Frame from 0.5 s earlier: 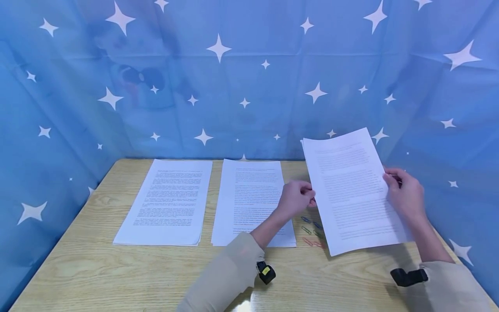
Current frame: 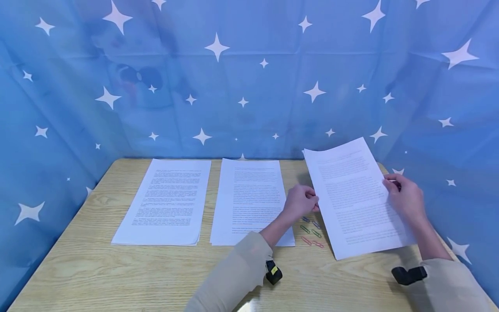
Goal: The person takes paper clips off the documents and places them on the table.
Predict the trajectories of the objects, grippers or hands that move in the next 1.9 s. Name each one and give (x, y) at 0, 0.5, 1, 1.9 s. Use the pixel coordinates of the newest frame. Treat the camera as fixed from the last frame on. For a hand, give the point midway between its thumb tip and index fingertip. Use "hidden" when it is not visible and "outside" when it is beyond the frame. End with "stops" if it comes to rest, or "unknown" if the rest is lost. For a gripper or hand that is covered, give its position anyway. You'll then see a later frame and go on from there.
right hand: (392, 179) (389, 184) (386, 188) (387, 193)

